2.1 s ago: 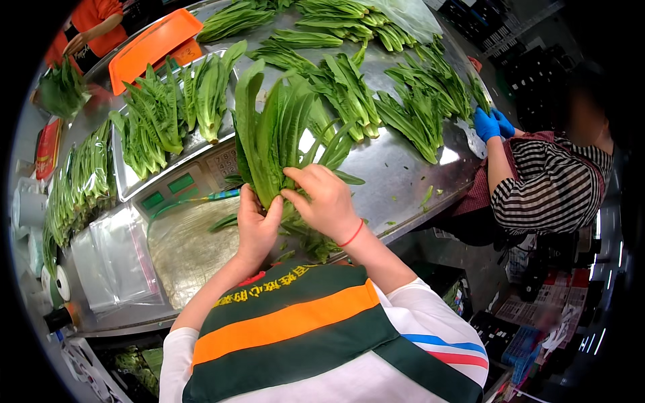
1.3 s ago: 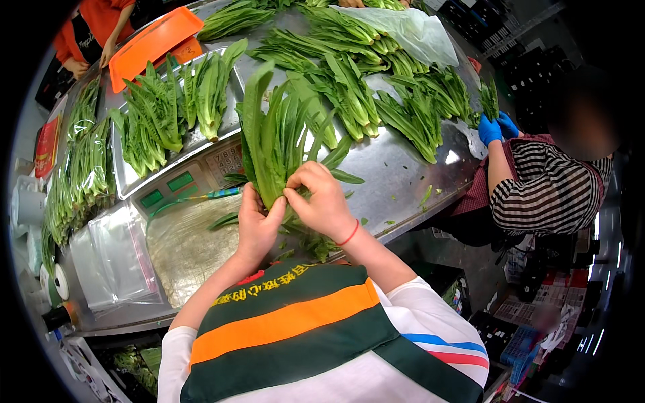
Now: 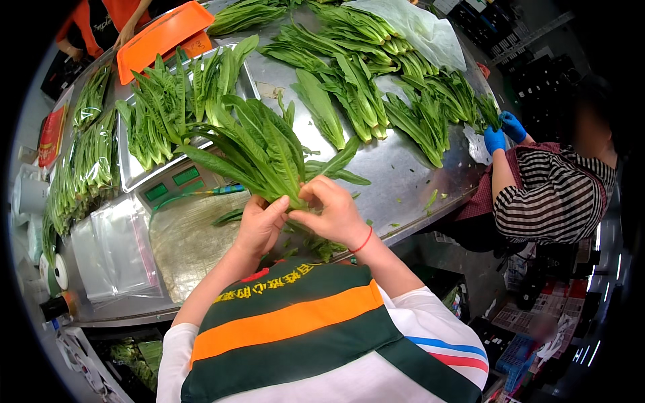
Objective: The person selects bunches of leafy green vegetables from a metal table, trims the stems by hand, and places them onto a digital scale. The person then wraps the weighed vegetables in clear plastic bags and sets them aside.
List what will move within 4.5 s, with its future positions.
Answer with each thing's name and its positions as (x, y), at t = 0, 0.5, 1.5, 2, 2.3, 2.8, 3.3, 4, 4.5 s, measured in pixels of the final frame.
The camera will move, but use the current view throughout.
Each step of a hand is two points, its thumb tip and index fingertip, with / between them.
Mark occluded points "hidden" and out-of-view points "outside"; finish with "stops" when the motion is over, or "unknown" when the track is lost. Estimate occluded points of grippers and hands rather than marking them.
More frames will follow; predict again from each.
large lettuce head: (258, 156) (267, 151) (272, 146) (255, 172) (255, 179) (252, 173) (180, 93) (192, 95) (192, 95)
slender lettuce head: hidden hidden hidden (286, 149) (286, 149) (286, 149) (286, 149) (288, 158) (300, 148)
left hand: (285, 197)/(286, 177) (292, 200)/(284, 178) (290, 207)/(285, 177) (274, 194)/(274, 173) (273, 198)/(268, 167) (285, 205)/(279, 170) (185, 101)/(159, 88) (293, 206)/(284, 186) (291, 203)/(288, 183)
right hand: (297, 212)/(305, 198) (293, 215)/(301, 205) (294, 215)/(298, 177) (310, 201)/(302, 182) (299, 207)/(301, 174) (303, 206)/(305, 179) (306, 193)/(304, 175) (309, 183)/(306, 178) (297, 198)/(295, 180)

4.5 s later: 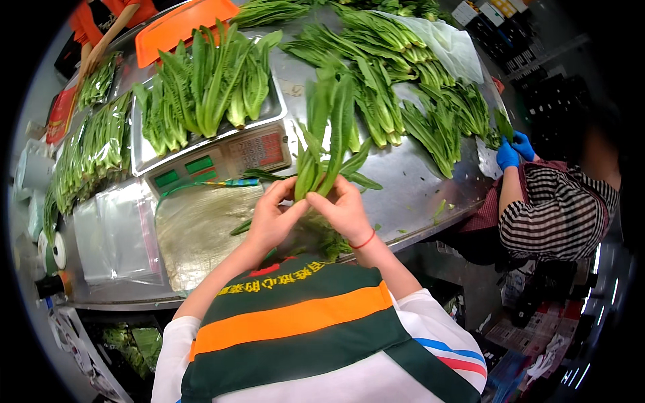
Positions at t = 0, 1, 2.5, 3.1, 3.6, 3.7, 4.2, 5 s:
slender lettuce head: (322, 146) (290, 146) (277, 151) (301, 149) (305, 157) (307, 158) (293, 162) (298, 162)
left hand: (305, 200)/(303, 181) (293, 197)/(291, 180) (294, 197)/(288, 179) (297, 196)/(289, 173) (286, 191)/(285, 173) (290, 193)/(291, 174) (293, 193)/(292, 177) (297, 197)/(290, 177)
right hand: (311, 197)/(311, 179) (309, 206)/(311, 206) (319, 205)/(321, 189) (302, 208)/(295, 197) (311, 198)/(299, 192) (315, 195)/(300, 194) (306, 205)/(295, 206) (303, 214)/(308, 206)

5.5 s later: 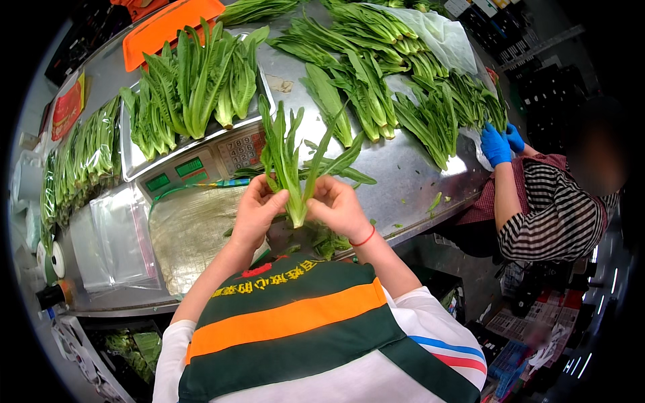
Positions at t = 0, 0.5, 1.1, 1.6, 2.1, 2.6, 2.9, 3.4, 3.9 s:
slender lettuce head: (290, 166) (268, 172) (291, 156) (292, 160) (170, 81) (173, 87) stops
broad-leaved lettuce head: (330, 104) (330, 104) (330, 104) (330, 104) (330, 104) (328, 105) (337, 94) (262, 152) (296, 146)
left hand: (284, 192)/(279, 176) (277, 191)/(268, 170) (275, 184)/(264, 166) (287, 199)/(282, 170) (176, 114)/(157, 97) (269, 196)/(265, 175) (275, 192)/(273, 171) (284, 195)/(282, 176) (288, 199)/(286, 182)
right hand: (308, 200)/(308, 194) (341, 170)/(332, 167) (306, 196)/(296, 185) (311, 188)/(300, 201) (313, 169)/(317, 152) (346, 141)/(356, 130) (351, 153)/(348, 143) (296, 197)/(291, 191) (300, 201)/(299, 192)

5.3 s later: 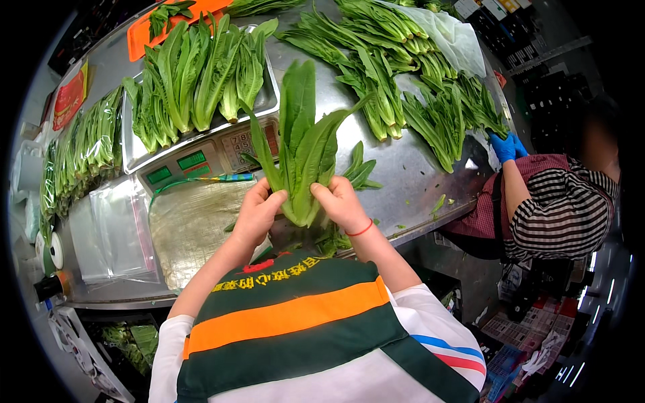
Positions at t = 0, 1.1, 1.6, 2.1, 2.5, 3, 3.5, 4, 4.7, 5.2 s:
broad-leaved lettuce head: (301, 156) (291, 159) (254, 158) (247, 158) (252, 155) (253, 159) (247, 153) (192, 106) (159, 93) (159, 93)
left hand: (286, 190)/(290, 178) (284, 196)/(291, 181) (286, 187)/(286, 165) (262, 183)/(274, 159) (276, 185)/(275, 161) (276, 187)/(275, 158) (280, 187)/(283, 167) (213, 146)/(217, 123) (247, 198)/(231, 169) (273, 231)/(266, 206)
right hand: (311, 186)/(303, 187) (310, 187)/(302, 182) (291, 204)/(301, 156) (292, 213)/(281, 187) (306, 199)/(307, 166) (295, 203)/(300, 170) (297, 204)/(295, 179) (298, 205)/(295, 187) (306, 200)/(305, 179) (298, 210)/(296, 178)

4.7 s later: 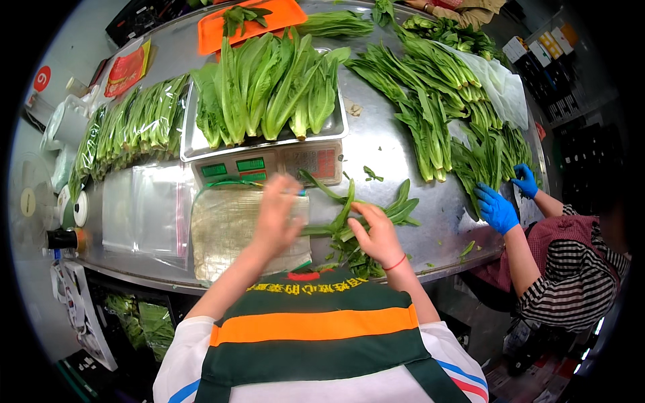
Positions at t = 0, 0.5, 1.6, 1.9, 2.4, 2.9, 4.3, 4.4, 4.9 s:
pile of loose trimmed leaves: (348, 224) (348, 224) (381, 237) (409, 234) (433, 239) stops
left hand: (299, 211)/(291, 181) (313, 246)/(312, 222) (311, 239)/(310, 212) (310, 225)/(309, 200) (299, 241)/(301, 208) (280, 222)/(269, 190) (211, 118)/(214, 105) (210, 117)/(213, 105) (208, 110)/(212, 104)
right hand: (352, 225)/(355, 205) (340, 232)/(345, 202) (365, 235)/(373, 228) (371, 235)/(378, 226) (413, 231)/(413, 229) (351, 202)/(353, 187) unknown

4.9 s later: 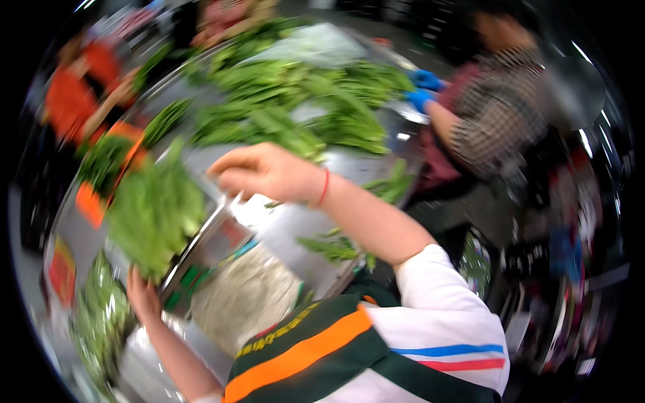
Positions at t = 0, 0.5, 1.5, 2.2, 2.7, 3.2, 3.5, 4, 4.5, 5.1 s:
big bundle of lettuce heads: (155, 214) (152, 219) (248, 296) (250, 287) (207, 297) (212, 304) (233, 312) (260, 301) (262, 300) (233, 301)
left hand: (132, 271)/(132, 264) (131, 252)/(144, 247) (248, 305)/(231, 290) (252, 308)/(230, 295) (222, 339)/(199, 312) (225, 341)/(216, 316) (241, 350)/(239, 321) (257, 345)/(261, 315) (257, 346)/(260, 314) (239, 344)/(226, 319)
right hand: (225, 193)/(213, 184) (160, 210)/(190, 203) (247, 300)/(224, 287) (258, 302)/(236, 290) (238, 343)/(220, 332) (245, 346)/(225, 334) (266, 351)/(251, 347) (280, 287)/(276, 281) (277, 245)/(270, 243) (255, 334)/(243, 325)

